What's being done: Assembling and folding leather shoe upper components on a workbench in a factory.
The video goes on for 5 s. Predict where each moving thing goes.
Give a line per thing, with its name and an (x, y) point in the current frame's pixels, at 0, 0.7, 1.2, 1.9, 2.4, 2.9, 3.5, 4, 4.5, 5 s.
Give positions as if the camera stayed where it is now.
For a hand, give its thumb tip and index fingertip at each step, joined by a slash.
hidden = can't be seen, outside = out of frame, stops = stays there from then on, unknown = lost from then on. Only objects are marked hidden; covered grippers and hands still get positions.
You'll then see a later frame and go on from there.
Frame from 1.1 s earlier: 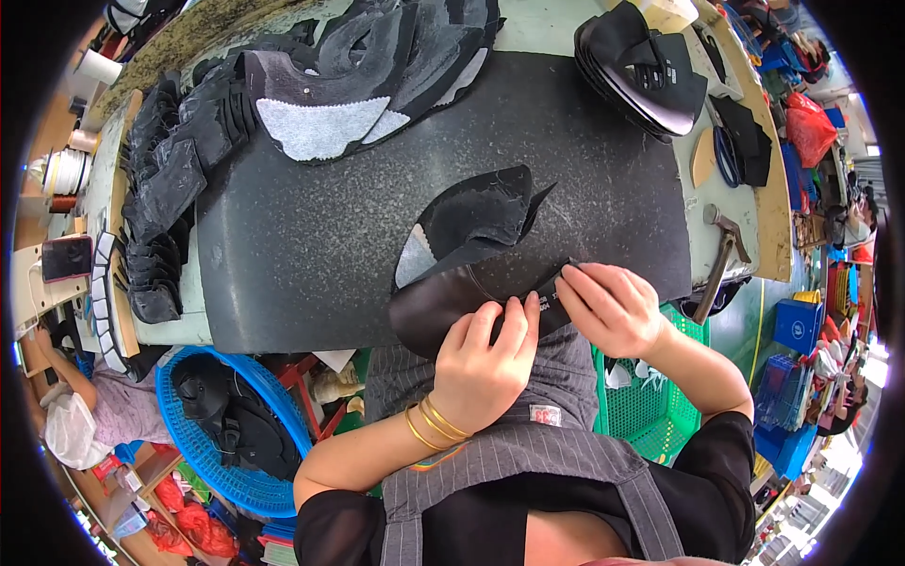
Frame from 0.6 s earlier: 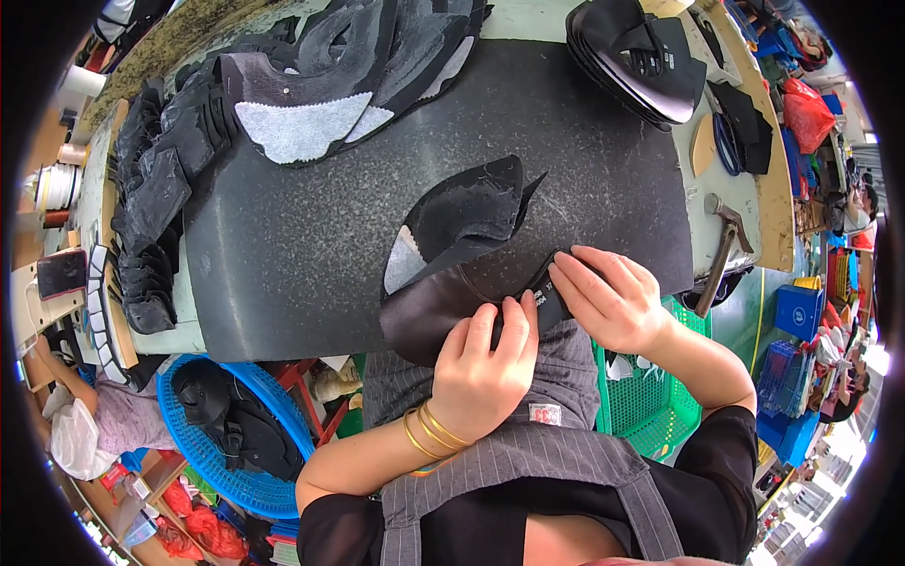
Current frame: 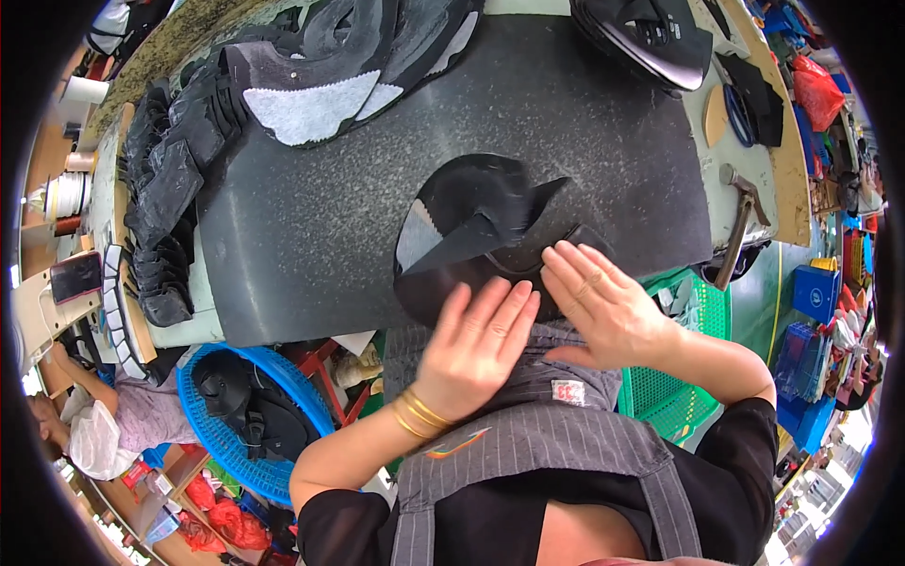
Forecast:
black leather shoe upper with white toe lining: (467, 255) (524, 224) (521, 261) (509, 270) (526, 268) (478, 254) (484, 258) (468, 210) (644, 30) (657, 35)
left hand: (497, 334)/(513, 295) (442, 287)/(462, 248) (411, 289)/(451, 267) (405, 282)/(424, 271) (460, 333)/(458, 272) (430, 296)/(451, 259) (428, 291)/(451, 254) (439, 291)/(415, 229) (364, 80)/(355, 69) (271, 70)/(282, 63)
right hand: (565, 342)/(556, 264) (513, 287)/(507, 260) (520, 325)/(491, 280) (475, 341)/(460, 274) (509, 353)/(501, 296) (501, 294)/(504, 194) (473, 212)/(456, 138) (514, 199)/(496, 196) (687, 85)/(664, 50) (394, 90)/(421, 43)

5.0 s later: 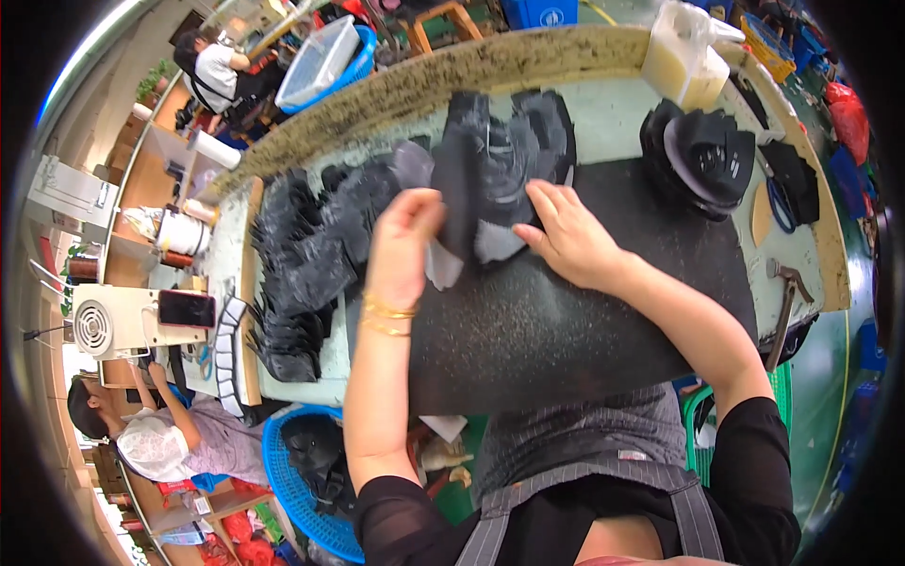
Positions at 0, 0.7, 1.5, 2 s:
black leather shoe upper with white toe lining: (447, 205) (600, 368) (565, 408) (557, 384)
left hand: (426, 207)/(432, 200) (569, 416)/(564, 333) (555, 433)/(547, 356) (536, 378)/(549, 368)
right hand: (517, 232)/(533, 190) (617, 335)/(608, 329) (601, 426)/(591, 413) (612, 387)/(585, 365)

